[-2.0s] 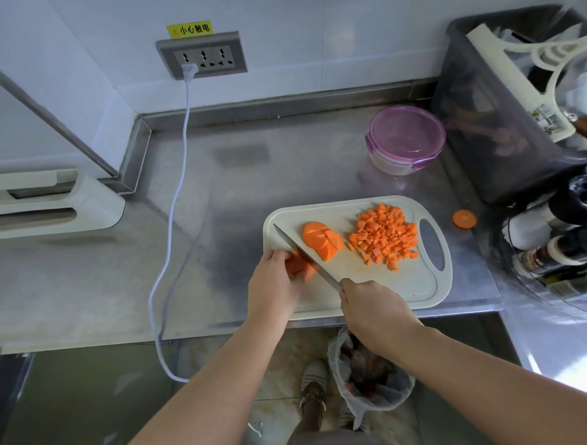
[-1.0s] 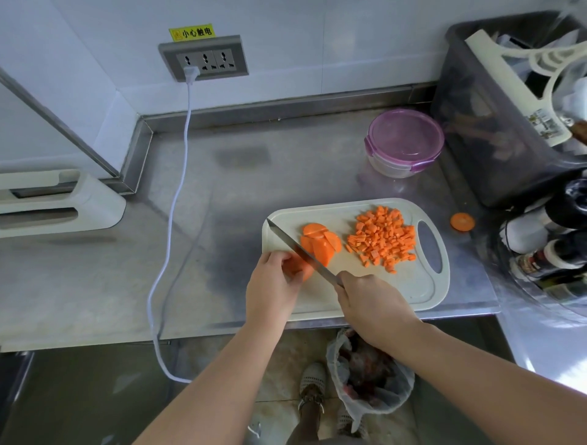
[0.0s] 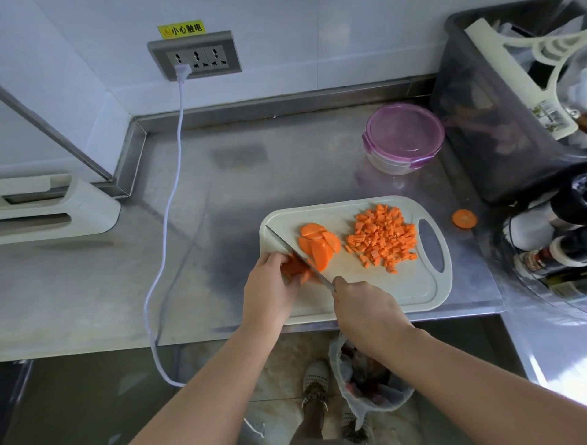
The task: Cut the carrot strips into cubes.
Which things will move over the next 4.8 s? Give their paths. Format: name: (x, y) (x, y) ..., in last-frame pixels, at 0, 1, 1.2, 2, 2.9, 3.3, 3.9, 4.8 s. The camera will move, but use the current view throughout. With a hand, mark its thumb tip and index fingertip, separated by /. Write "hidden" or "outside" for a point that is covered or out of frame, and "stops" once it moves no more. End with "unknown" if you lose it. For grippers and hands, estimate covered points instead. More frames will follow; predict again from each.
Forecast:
left hand: (304, 269)/(293, 261) (298, 266)/(292, 263) (298, 266)/(292, 263) (290, 269)/(291, 263) (289, 264)/(291, 265) (289, 267)/(286, 263) (288, 270)/(291, 269) (289, 272)/(291, 269)
right hand: (349, 303)/(336, 286) (335, 293)/(333, 293) (339, 302)/(332, 293) (327, 278)/(333, 284) (336, 303)/(327, 287) (332, 291)/(328, 285) (328, 290)/(329, 292) (337, 302)/(327, 285)

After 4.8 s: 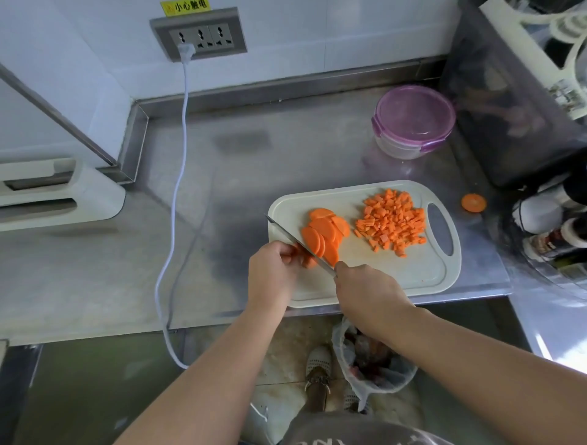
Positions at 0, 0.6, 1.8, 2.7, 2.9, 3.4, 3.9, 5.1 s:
right hand: (348, 284)/(337, 268) (339, 262)/(344, 269) (345, 284)/(336, 272) (343, 279)/(342, 280) (343, 282)/(340, 277) (347, 289)/(338, 275) (345, 286)/(333, 270) (328, 270)/(326, 268)

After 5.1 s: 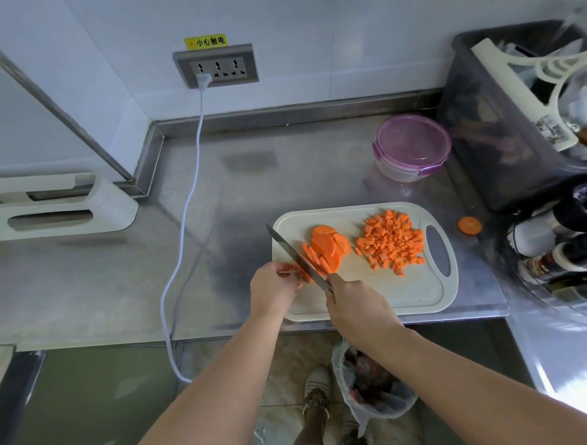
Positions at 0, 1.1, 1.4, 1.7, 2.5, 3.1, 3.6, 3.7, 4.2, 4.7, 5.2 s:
kitchen knife with black handle: (318, 279) (313, 279) (315, 279) (326, 264) (349, 254) (357, 245) (361, 243) (363, 242) (376, 227) (380, 208) (367, 232)
half-round carrot slice: hidden hidden hidden hidden (326, 245) (338, 241) (341, 241) (341, 241) (335, 198) (347, 229) (350, 261)
left hand: (299, 271)/(300, 270) (298, 270)/(299, 268) (299, 268)/(300, 268) (292, 270)/(298, 269) (331, 249)/(332, 243) (322, 252)/(335, 243) (316, 252)/(334, 238) (317, 253)/(337, 238) (321, 196)/(328, 192) (339, 230)/(347, 232) (349, 260)/(359, 250)
right hand: (329, 285)/(327, 284) (332, 296)/(326, 283) (327, 289)/(326, 283) (330, 266)/(337, 274) (345, 252)/(345, 232) (355, 242)/(352, 226) (362, 246)/(359, 231) (366, 246)/(362, 230) (387, 247)/(387, 225) (353, 229)/(365, 216) (353, 264)/(353, 230)

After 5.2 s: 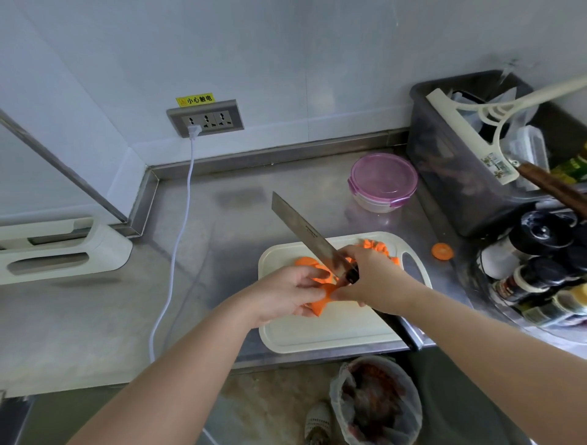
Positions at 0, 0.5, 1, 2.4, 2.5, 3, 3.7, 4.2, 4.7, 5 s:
kitchen knife with black handle: (339, 263) (363, 260) (363, 275) (339, 280) (334, 272) (342, 286) (340, 291) (316, 295) (330, 289) (329, 295)
pile of carrot slices: (315, 282) (315, 282) (315, 282) (306, 282) (306, 282) (304, 281) (302, 278) (282, 276) (274, 279) (274, 279)
half-round carrot slice: (326, 292) (317, 320) (303, 314) hidden hidden hidden hidden hidden hidden hidden
small stack of carrot slices: hidden hidden hidden hidden hidden hidden (285, 307) (289, 306) (274, 304) (304, 309)
left hand: (324, 290)/(334, 281) (304, 328)/(326, 314) (302, 322)/(311, 318) (290, 287)/(300, 280) (291, 286)/(301, 280) (292, 281)/(299, 277) (286, 281)/(292, 278) (288, 306)/(288, 306) (277, 302)/(280, 302) (302, 310)/(304, 307)
right hand: (327, 294)/(327, 262) (348, 283)/(354, 259) (349, 294)/(356, 267) (332, 292)/(333, 268) (330, 285)/(330, 261) (336, 294)/(337, 284) (331, 299)/(337, 286) (309, 304)/(310, 288) (325, 299)/(325, 287) (324, 306)/(321, 297)

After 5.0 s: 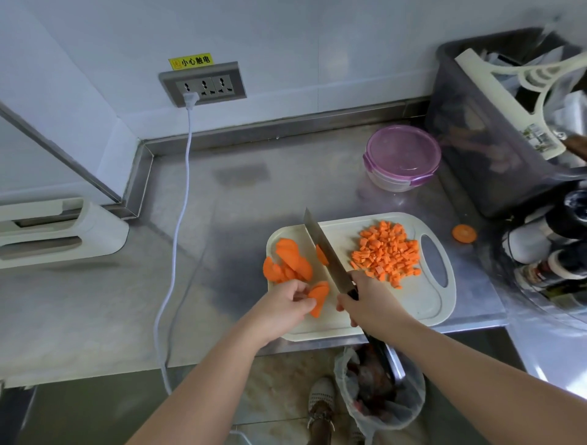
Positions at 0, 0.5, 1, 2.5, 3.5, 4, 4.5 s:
kitchen knife with black handle: (345, 282) (339, 284) (380, 295) (381, 295) (369, 294) (360, 289) (361, 289)
small stack of carrot slices: (318, 296) (306, 281) (341, 295) (352, 278) stops
left hand: (316, 298)/(318, 294) (303, 281)/(306, 276) (342, 287)/(339, 288) (326, 255)/(327, 240) (342, 277)/(341, 276) stops
right hand: (340, 293)/(336, 284) (337, 293)/(330, 277) (379, 307)/(375, 298) (379, 304)/(378, 305) (371, 302)/(370, 298) (372, 309)/(364, 286) (368, 301)/(368, 290)

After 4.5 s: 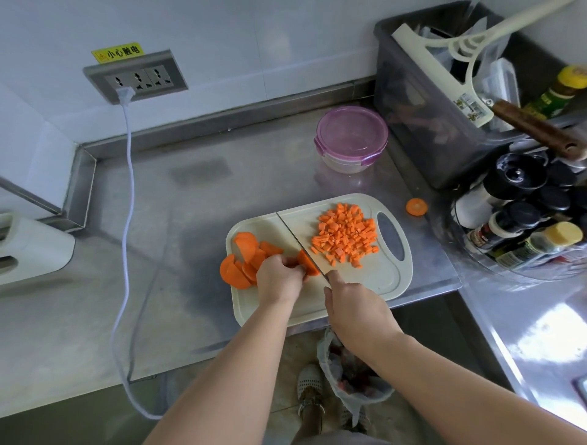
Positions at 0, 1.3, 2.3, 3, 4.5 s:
kitchen knife with black handle: (321, 272) (319, 272) (319, 276) (321, 275) (327, 290)
left hand: (303, 265)/(305, 262) (303, 264)/(302, 263) (301, 263)/(301, 260) (301, 264)/(303, 262) (213, 243)/(218, 234)
right hand: (328, 283)/(328, 272) (336, 290)/(327, 278) (339, 296)/(329, 273) (337, 294)/(331, 283) (351, 312)/(347, 291)

